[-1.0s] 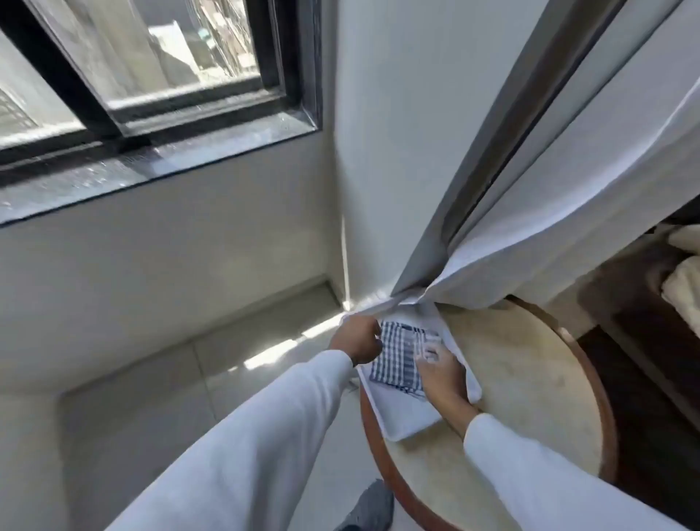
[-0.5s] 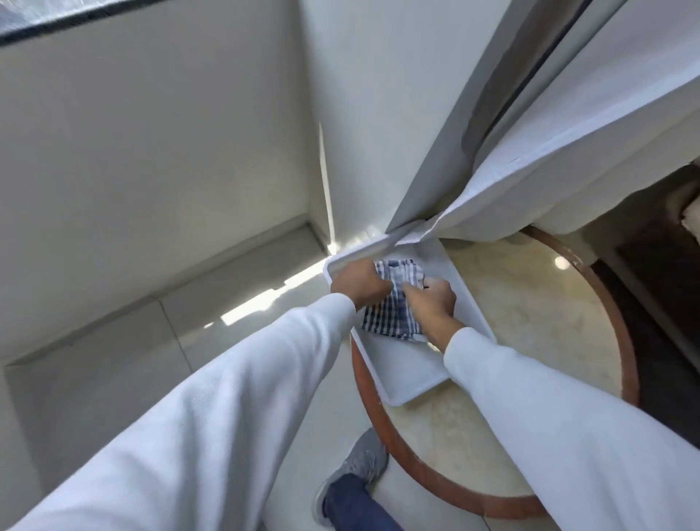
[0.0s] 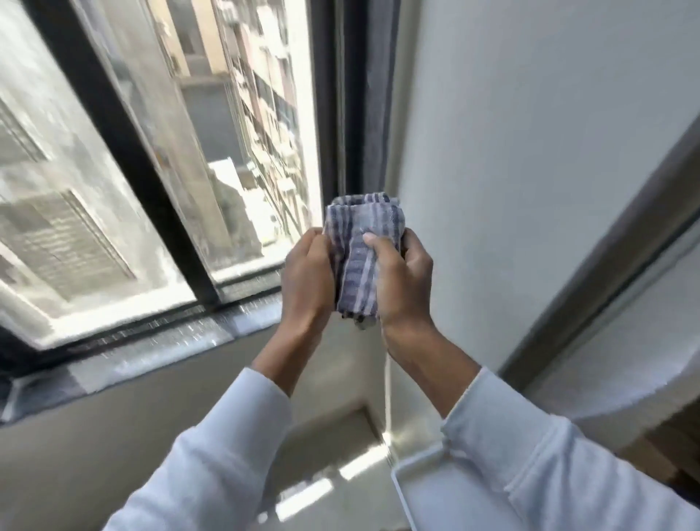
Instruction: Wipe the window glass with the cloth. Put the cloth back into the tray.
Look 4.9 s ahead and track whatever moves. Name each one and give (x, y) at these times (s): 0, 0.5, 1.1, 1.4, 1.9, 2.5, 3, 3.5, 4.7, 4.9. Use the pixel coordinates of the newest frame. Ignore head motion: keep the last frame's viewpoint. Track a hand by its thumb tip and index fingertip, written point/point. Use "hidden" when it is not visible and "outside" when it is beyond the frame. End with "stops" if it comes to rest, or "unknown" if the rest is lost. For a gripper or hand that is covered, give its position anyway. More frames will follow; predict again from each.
blue and white checked cloth: (361, 254) outside outside outside outside hidden outside outside outside (358, 166)
left hand: (326, 247)/(337, 266) outside unknown
right hand: (370, 240)/(366, 238) outside outside unknown

